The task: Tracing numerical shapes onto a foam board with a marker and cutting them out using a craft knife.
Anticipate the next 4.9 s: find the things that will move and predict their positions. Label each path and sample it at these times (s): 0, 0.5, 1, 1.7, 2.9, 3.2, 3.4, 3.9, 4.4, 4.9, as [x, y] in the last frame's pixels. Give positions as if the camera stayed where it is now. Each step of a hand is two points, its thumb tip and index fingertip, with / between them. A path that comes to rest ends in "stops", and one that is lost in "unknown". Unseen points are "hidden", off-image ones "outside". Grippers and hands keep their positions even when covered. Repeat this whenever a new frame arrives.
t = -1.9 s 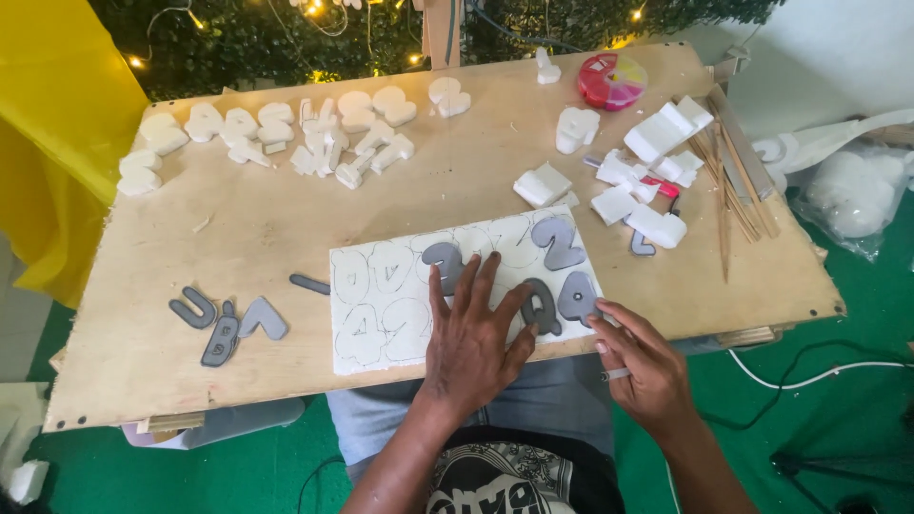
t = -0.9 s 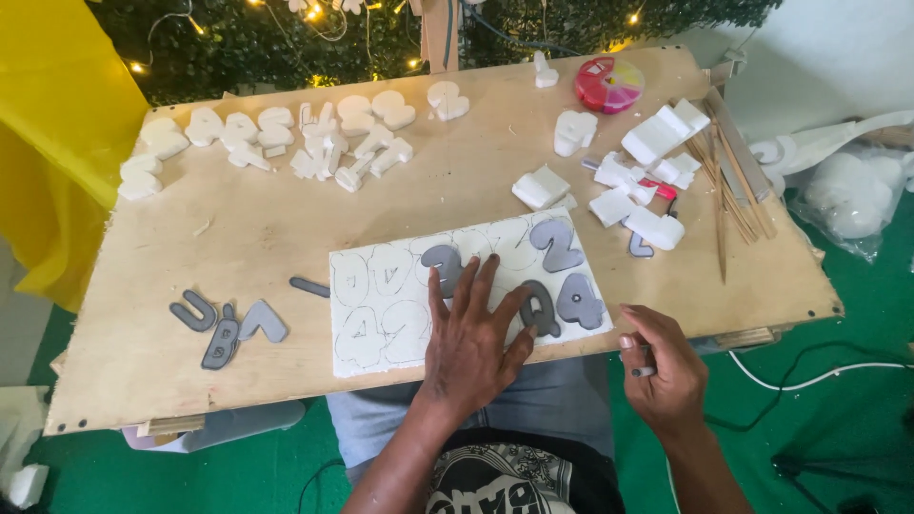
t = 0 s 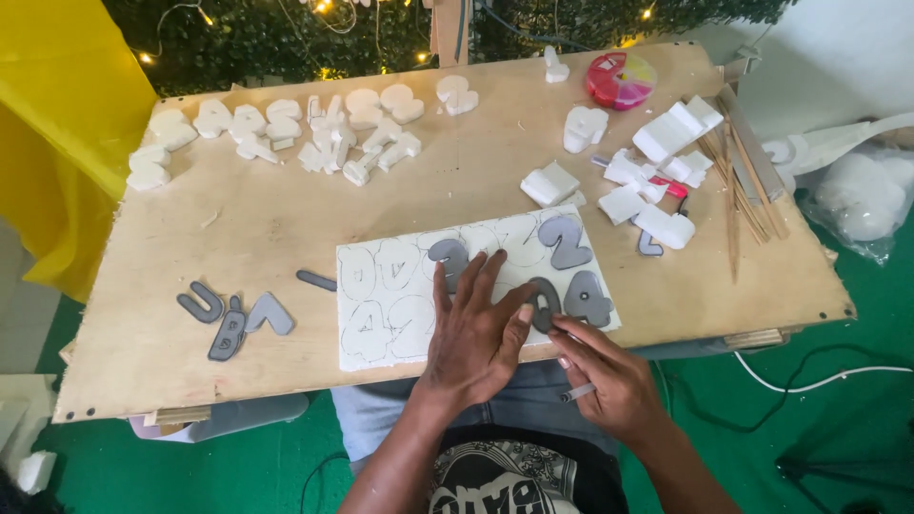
gray marker pen: [578, 393] [578, 391] [580, 389] [599, 389] [608, 372] [609, 371] [609, 371] [639, 365] [642, 361] [704, 343]
left hand: [528, 312]/[538, 289] [512, 324]/[534, 287] [539, 318]/[535, 285] stops
right hand: [568, 358]/[553, 333] [569, 356]/[554, 333] [571, 357]/[554, 332] [586, 356]/[571, 327] [596, 346]/[584, 320] [600, 346]/[585, 320] [597, 343]/[585, 318] [628, 335]/[625, 304] [627, 332]/[628, 305] [727, 326]/[664, 308]

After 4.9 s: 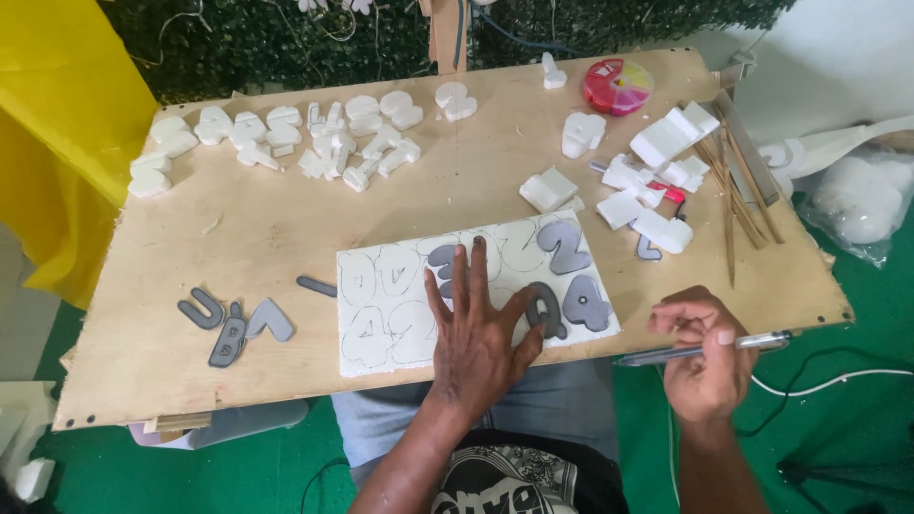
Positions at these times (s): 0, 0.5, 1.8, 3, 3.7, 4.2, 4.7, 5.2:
gray marker pen: [703, 348] [615, 295] [566, 257] [569, 248] [593, 247] [571, 244] [565, 240] [569, 219]
right hand: [726, 332]/[663, 314] [583, 310]/[590, 295] [548, 277]/[543, 282] [546, 268]/[543, 270] [573, 261]/[566, 267] [554, 255]/[549, 267] [547, 254]/[545, 262] [548, 236]/[547, 243]

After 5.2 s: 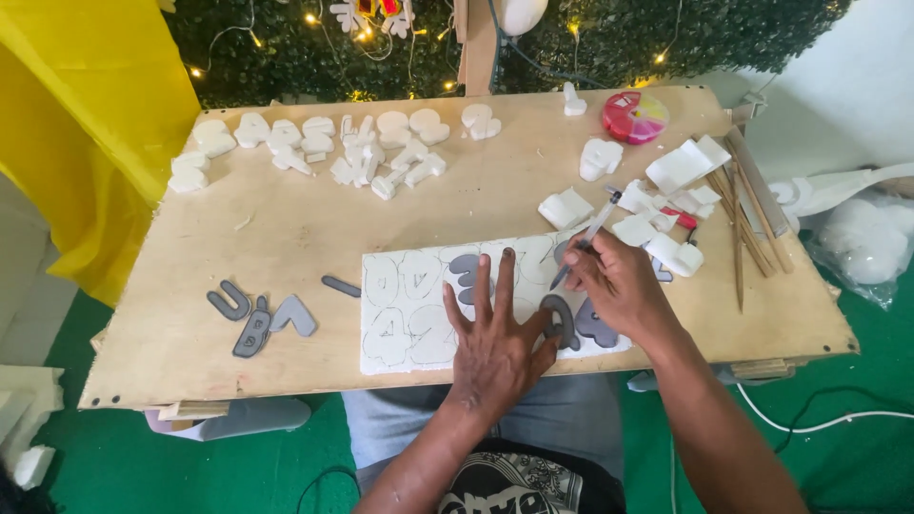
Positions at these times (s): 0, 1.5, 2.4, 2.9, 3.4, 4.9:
gray marker pen: [587, 238] [578, 250] [589, 252] [600, 259] [617, 288] [624, 348]
right hand: [566, 253]/[565, 260] [562, 262]/[560, 264] [573, 264]/[571, 270] [585, 271]/[580, 273] [598, 302]/[590, 293] [608, 353]/[597, 329]

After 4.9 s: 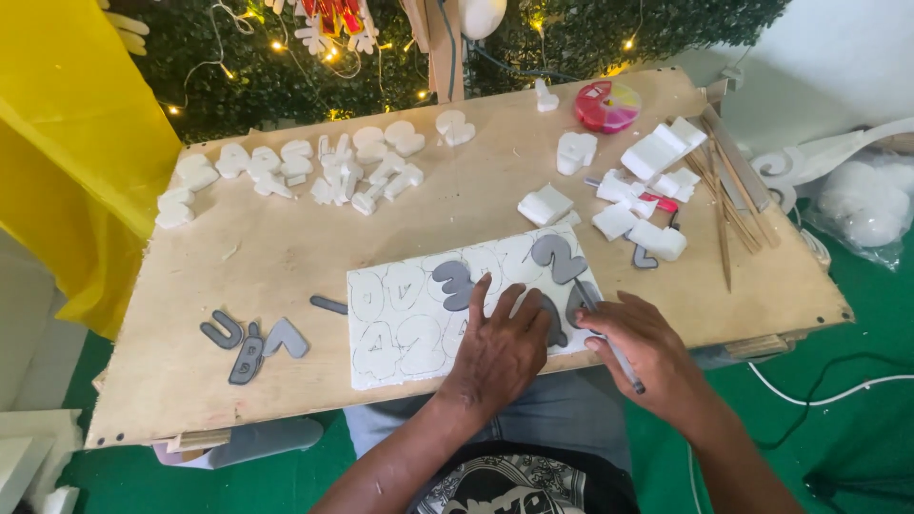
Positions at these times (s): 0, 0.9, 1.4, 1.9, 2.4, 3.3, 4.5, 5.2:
gray marker pen: [608, 337] [613, 331] [606, 343] [610, 364] [621, 364] [625, 363] [635, 359] [644, 346]
left hand: [534, 326]/[535, 328] [535, 329]/[540, 320] [536, 328]/[541, 316] [535, 329]/[539, 320] [536, 330]/[541, 319] [535, 330]/[541, 319] [557, 334]/[543, 323] [557, 336]/[545, 320]
right hand: [594, 344]/[580, 321] [591, 335]/[585, 314] [585, 347]/[581, 327] [584, 369]/[584, 347] [597, 371]/[589, 349] [608, 368]/[595, 348] [619, 363]/[599, 346] [630, 352]/[613, 332]

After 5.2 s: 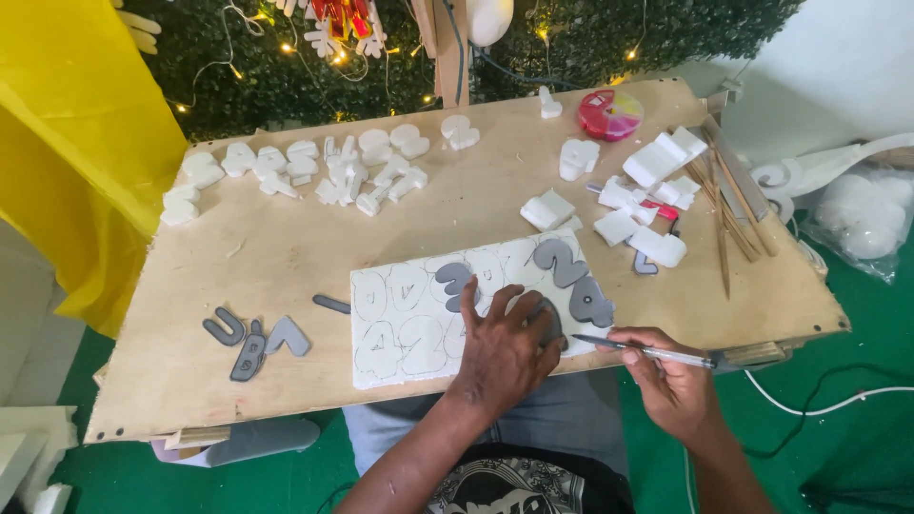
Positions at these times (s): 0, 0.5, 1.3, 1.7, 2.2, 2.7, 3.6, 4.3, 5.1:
gray marker pen: [643, 350] [635, 356] [632, 365] [621, 380] [645, 359] [636, 328] [608, 342] [626, 336] [589, 334]
left hand: [557, 338]/[546, 323] [557, 338]/[547, 320] [558, 338]/[548, 320] [558, 339]/[548, 319] [557, 339]/[547, 322] [538, 339]/[542, 325] [533, 334]/[543, 323] [534, 334]/[541, 324] [520, 316]/[544, 322]
right hand: [629, 356]/[612, 336] [618, 358]/[603, 341] [612, 368]/[602, 345] [598, 381]/[597, 358] [628, 359]/[617, 341] [623, 329]/[603, 328] [590, 348]/[579, 341] [613, 342]/[595, 335] [571, 342]/[557, 337]

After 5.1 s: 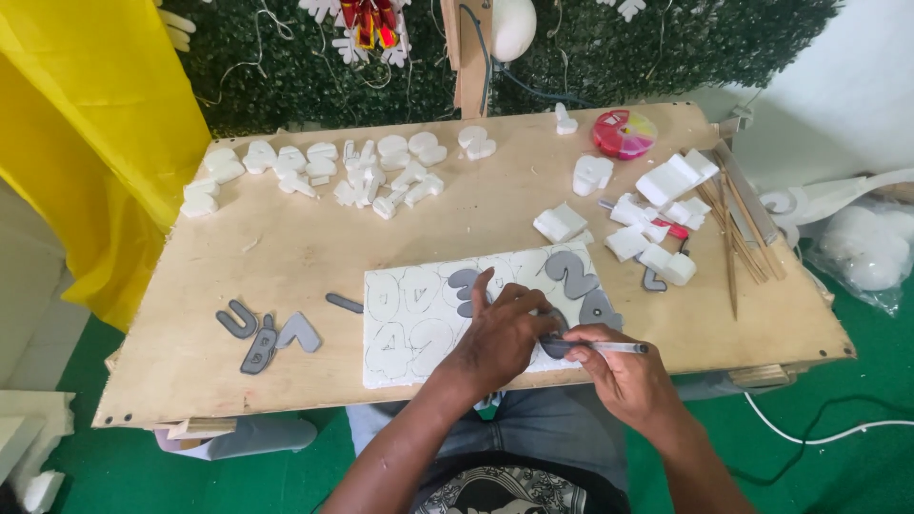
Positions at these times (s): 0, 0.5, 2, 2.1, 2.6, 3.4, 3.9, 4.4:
gray marker pen: [600, 346] [595, 344] [592, 350] [593, 352] [605, 366] [641, 355] [634, 328] [603, 300]
left hand: [532, 324]/[555, 332] [519, 324]/[553, 329] [530, 323]/[550, 330] [527, 322]/[552, 329] [530, 324]/[552, 330] [528, 324]/[552, 329] [530, 341]/[548, 331] [529, 342]/[547, 325]
right hand: [582, 352]/[567, 347] [573, 352]/[564, 336] [569, 356]/[562, 339] [571, 358]/[563, 343] [581, 369]/[570, 352] [626, 360]/[609, 343] [617, 333]/[605, 318] [590, 304]/[579, 301]

